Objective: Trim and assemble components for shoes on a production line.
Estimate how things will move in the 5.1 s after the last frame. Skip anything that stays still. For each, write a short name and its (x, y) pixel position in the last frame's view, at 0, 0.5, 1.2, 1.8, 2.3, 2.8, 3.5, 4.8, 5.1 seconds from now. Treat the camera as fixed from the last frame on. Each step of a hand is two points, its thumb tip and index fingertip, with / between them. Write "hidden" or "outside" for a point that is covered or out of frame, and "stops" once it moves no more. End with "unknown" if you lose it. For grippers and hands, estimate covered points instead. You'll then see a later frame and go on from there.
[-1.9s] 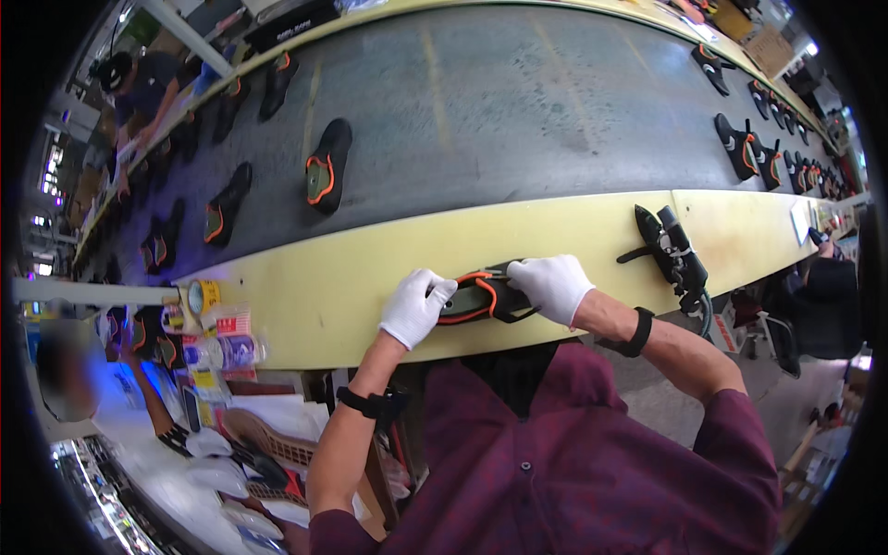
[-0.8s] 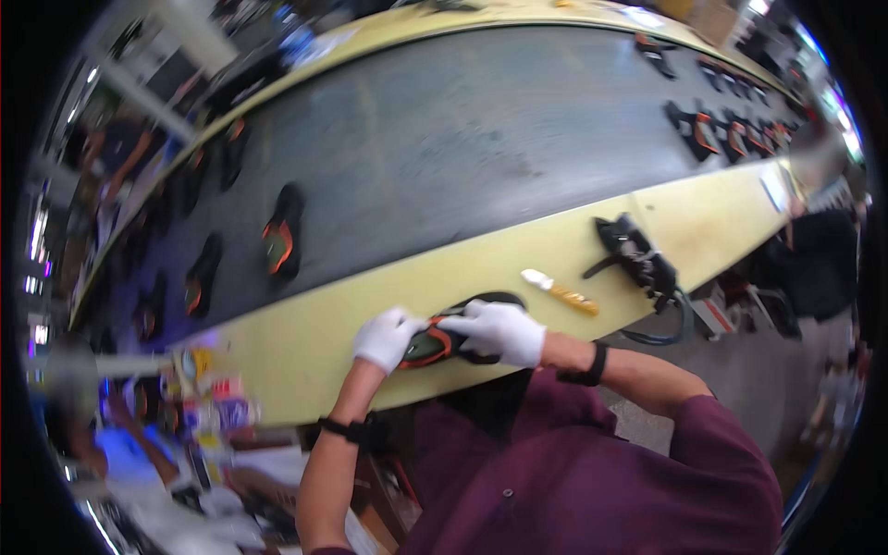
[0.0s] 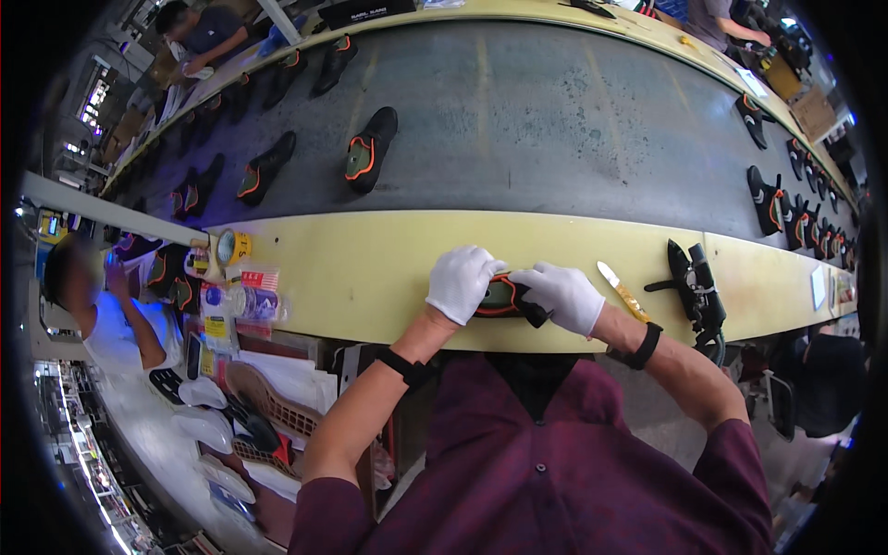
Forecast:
black shoe with orange trim: (511, 296) (516, 296) (514, 297) (517, 295) (527, 290) (538, 293) (522, 299) (530, 284) (529, 282)
yellow-handled knife: (623, 291) (623, 291) (623, 291) (623, 291) (623, 291) (623, 291) (623, 291) (579, 291) (572, 286)
left hand: (497, 261)/(489, 265) (538, 300)/(554, 327) (549, 336)/(523, 348) (505, 307)/(490, 277) (518, 314)/(492, 282) (518, 313)/(487, 284) (520, 311)/(489, 281) (466, 218)/(483, 237) (466, 218)/(486, 236)
right hand: (535, 303)/(514, 281) (534, 305)/(517, 293) (531, 312)/(529, 301) (521, 309)/(525, 298) (528, 310)/(521, 289) (548, 330)/(553, 310) (510, 271)/(510, 265) (596, 297)/(592, 291) (586, 289)/(590, 282)

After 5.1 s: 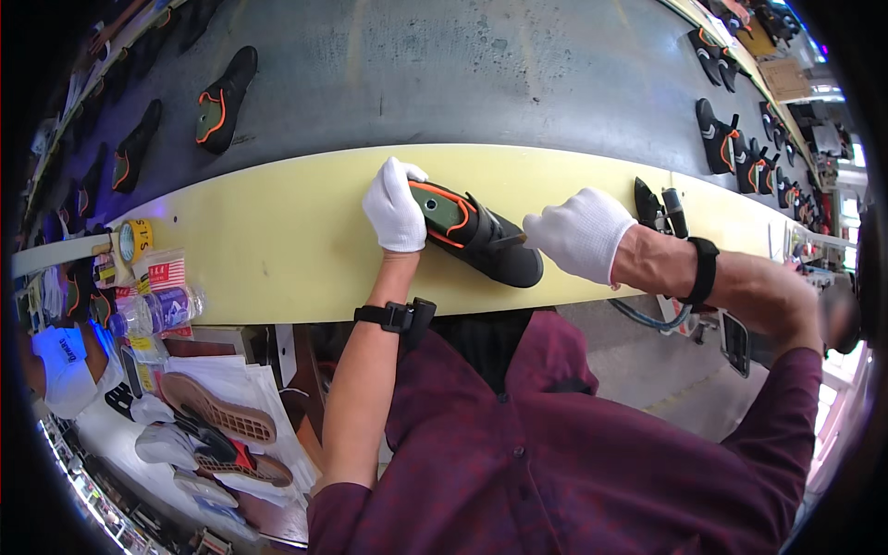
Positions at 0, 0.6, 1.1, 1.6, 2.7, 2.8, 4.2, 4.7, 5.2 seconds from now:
black shoe with orange trim: (475, 233) (466, 250) (469, 249) (469, 247) (473, 247) (470, 249) (480, 245) (475, 246) (484, 244)
yellow-handled knife: (529, 237) (513, 253) (519, 252) (518, 253) (512, 262) (506, 260) (532, 243) stops
left hand: (389, 160)/(416, 179) (397, 152)/(425, 178) (398, 153)/(428, 180) (401, 150)/(427, 176) (407, 146)/(432, 175) (402, 147)/(429, 176) (399, 154)/(432, 180) (402, 156)/(430, 178) (409, 152)/(432, 177)
right hand: (546, 241)/(550, 231) (535, 257)/(530, 248) (538, 255)/(534, 250) (532, 261)/(539, 251) (536, 272)/(519, 262) (527, 271)/(512, 262) (561, 243)/(553, 240) (548, 268)/(536, 260) (566, 246)/(561, 242)

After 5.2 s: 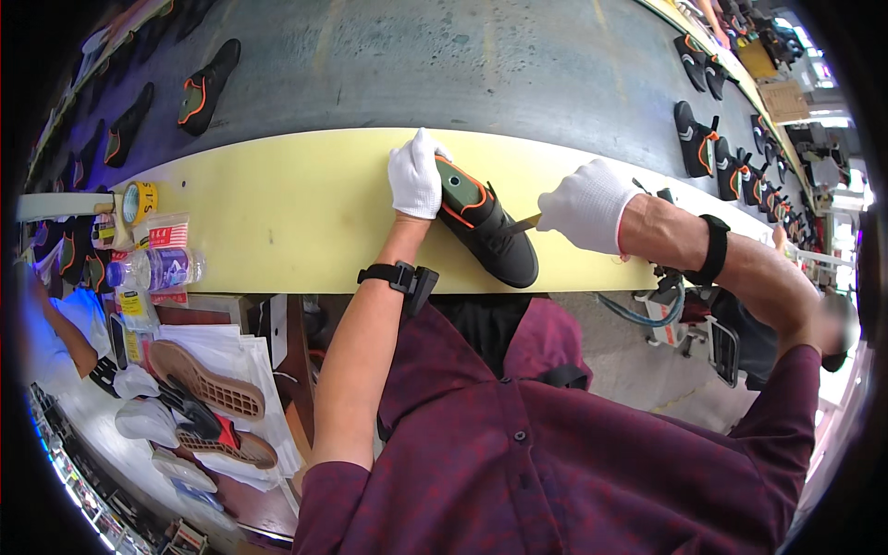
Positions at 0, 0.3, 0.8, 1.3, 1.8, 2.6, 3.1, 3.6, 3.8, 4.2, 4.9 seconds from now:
yellow-handled knife: (536, 221) (528, 222) (530, 219) (532, 217) (541, 224) (553, 234) (539, 255) (531, 262) (532, 257) (522, 246) (523, 264)
right hand: (562, 223)/(557, 221) (549, 228)/(552, 221) (552, 247)/(527, 238) (567, 218)/(556, 220) (567, 241)/(551, 231) (581, 239)/(565, 246) (547, 266)/(537, 270) (514, 268)/(525, 289) (514, 263)/(525, 267) (522, 265)/(508, 262) (502, 274)/(515, 282)

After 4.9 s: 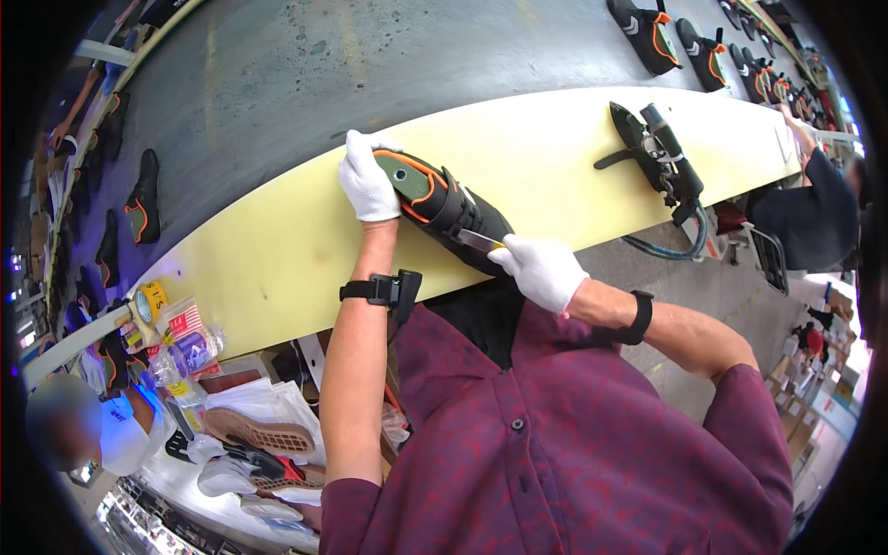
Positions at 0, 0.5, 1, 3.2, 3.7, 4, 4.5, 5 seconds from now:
black shoe with orange trim: (445, 210) (439, 208) (447, 209) (552, 179) (577, 170) (578, 183) (447, 250) (321, 155)
yellow-handled knife: (497, 248) (471, 230) (567, 152) stops
black heating tool with hose: (658, 157) (658, 157) (658, 157) (679, 165) (764, 228) (805, 242) (685, 168) (661, 156)
left hand: (349, 132)/(393, 147) (351, 126)/(392, 145) (348, 127)/(390, 146) (568, 212)/(547, 143) (593, 196)/(566, 152) (593, 211)/(569, 163) (417, 281)/(376, 257) (266, 193)/(290, 189)
right hand: (493, 254)/(512, 256) (489, 243)/(490, 244) (581, 179)/(584, 177) (631, 131)/(642, 123) (669, 145)/(672, 139) (697, 169)/(695, 155) (628, 129)/(640, 128) (629, 130)/(638, 120)

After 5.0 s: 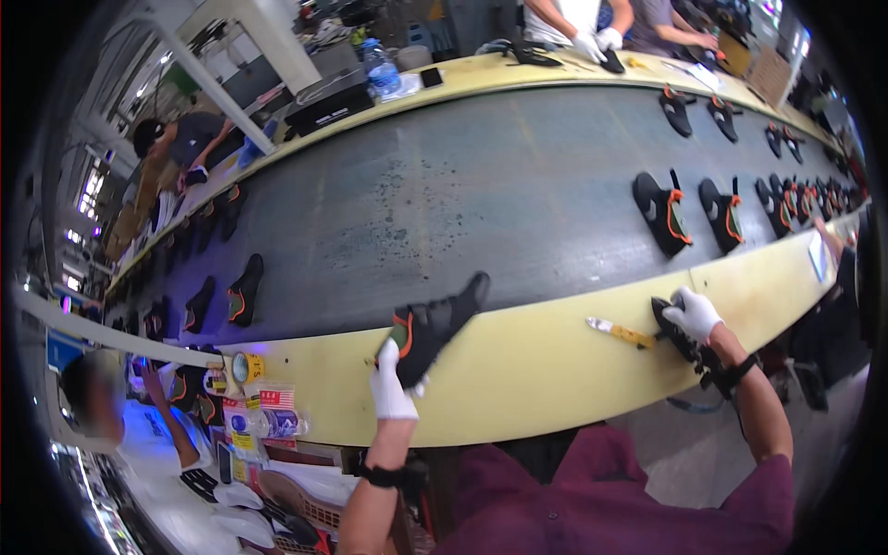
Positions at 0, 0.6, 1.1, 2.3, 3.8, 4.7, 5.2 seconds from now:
black shoe with orange trim: (433, 326) (377, 262) (375, 260) (370, 274) stops
black shoe with orange trim: (662, 212) (662, 212) (637, 214) (502, 371) (517, 382) (510, 384) (504, 386)
yellow-handled knife: (620, 332) (620, 332) (620, 332) (620, 332) (547, 359) (526, 361) (524, 360)
left hand: (387, 342)/(404, 343) (419, 345)/(389, 328) (376, 302)/(360, 306) (489, 419)/(467, 377) (503, 402)/(475, 377) (491, 369)/(475, 371) (487, 374)/(475, 373)
right hand: (666, 312)/(675, 301) (666, 231)/(674, 228) (635, 232)/(648, 226) (572, 381)/(568, 359) (566, 362)/(563, 356) (542, 366)/(533, 365) (545, 365)/(535, 368)

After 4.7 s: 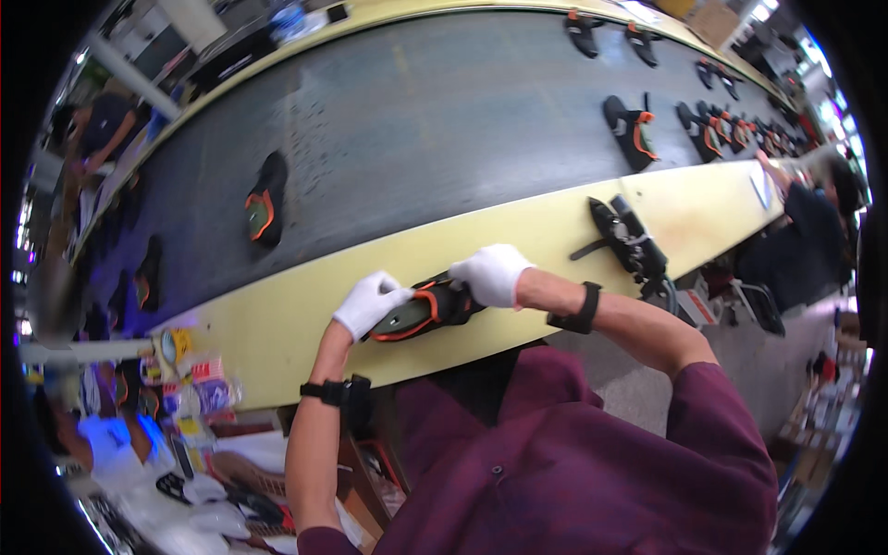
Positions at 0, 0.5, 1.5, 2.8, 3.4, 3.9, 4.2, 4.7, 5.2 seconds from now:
yellow-handled knife: (452, 279) (451, 278) (534, 258) stops
left hand: (416, 291)/(400, 296) (412, 296)/(400, 299) (409, 284)/(397, 295) (460, 307)/(491, 327) (476, 354)/(460, 365) (476, 355)/(460, 364) (479, 353)/(458, 363) (482, 345)/(466, 353) (487, 338)/(478, 347)
right hand: (471, 283)/(461, 283) (473, 281)/(464, 286) (463, 298)/(431, 294) (466, 303)/(433, 307) (457, 307)/(443, 299) (459, 311)/(446, 304) (458, 313)/(450, 307) (460, 313)/(448, 305) (448, 310)/(444, 302)

